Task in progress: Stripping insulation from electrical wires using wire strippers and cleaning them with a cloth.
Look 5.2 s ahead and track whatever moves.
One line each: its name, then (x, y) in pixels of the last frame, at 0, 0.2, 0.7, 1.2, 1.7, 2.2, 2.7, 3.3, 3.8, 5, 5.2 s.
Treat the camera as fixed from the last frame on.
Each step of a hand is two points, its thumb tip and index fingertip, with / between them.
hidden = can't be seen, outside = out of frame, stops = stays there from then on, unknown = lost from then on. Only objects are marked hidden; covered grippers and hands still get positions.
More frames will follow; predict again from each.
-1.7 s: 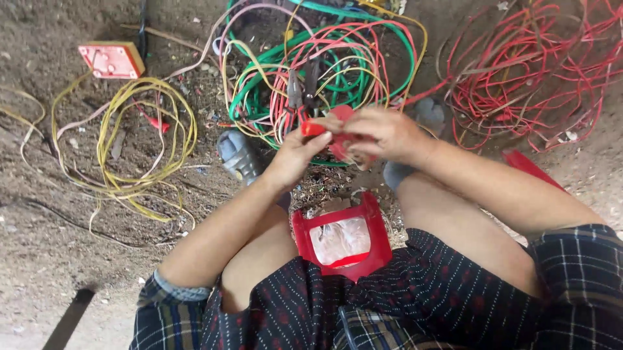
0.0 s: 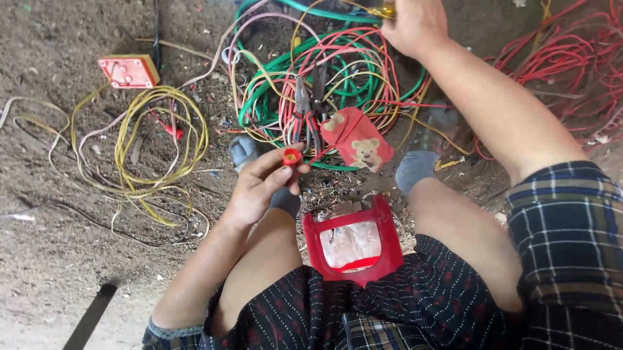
small red bulb socket: (292, 157) (292, 158) (294, 163) (291, 173) (295, 184) (296, 186) (296, 191) (296, 192) (300, 191) stops
amber light bulb: (386, 12) (380, 20) (368, 21) (302, 176) (295, 194) (297, 193) (300, 198) (301, 196) (302, 200) (301, 195) (297, 204)
left hand: (288, 169)/(298, 146) (290, 171)/(299, 148) (291, 173)/(301, 155) (292, 183)/(297, 160) (298, 188)/(304, 171) (298, 190)/(306, 175) stops
right hand: (390, 18)/outside (384, 28)/(386, 9) (371, 15)/(373, 11) (329, 160)/(319, 155) (318, 183)/(304, 172) (314, 196)/(321, 167) (319, 197)/(317, 173) (319, 193)/(318, 172) (319, 200)/(321, 175) (318, 203)/(315, 171) (312, 204)/(305, 178)

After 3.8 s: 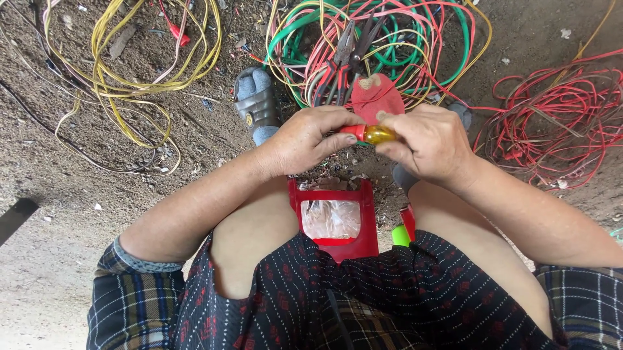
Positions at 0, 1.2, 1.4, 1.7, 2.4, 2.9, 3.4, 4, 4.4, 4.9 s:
small red bulb socket: (354, 132) (354, 128) (356, 132) (356, 135) (355, 133) (356, 126) (355, 133) (407, 43) hidden hidden
amber light bulb: (379, 134) (378, 130) (378, 136) (382, 138) (380, 134) (380, 128) (379, 134) (435, 46) hidden hidden
left hand: (356, 132)/(364, 123) (351, 127)/(362, 120) (353, 129)/(364, 121) (358, 137)/(365, 126) (358, 133)/(365, 125) (356, 127)/(363, 122) (358, 137)/(363, 125) (327, 86)/(324, 58) (330, 109)/(332, 95) (338, 121)/(344, 96)
right hand: (376, 146)/(379, 122) (372, 150)/(373, 117) (367, 148)/(369, 118) (370, 153)/(373, 128) (374, 148)/(372, 119) (370, 144)/(369, 113) (371, 145)/(373, 127) (422, 65)/(423, 45) (456, 11)/(459, 7) (394, 135)/(396, 114)

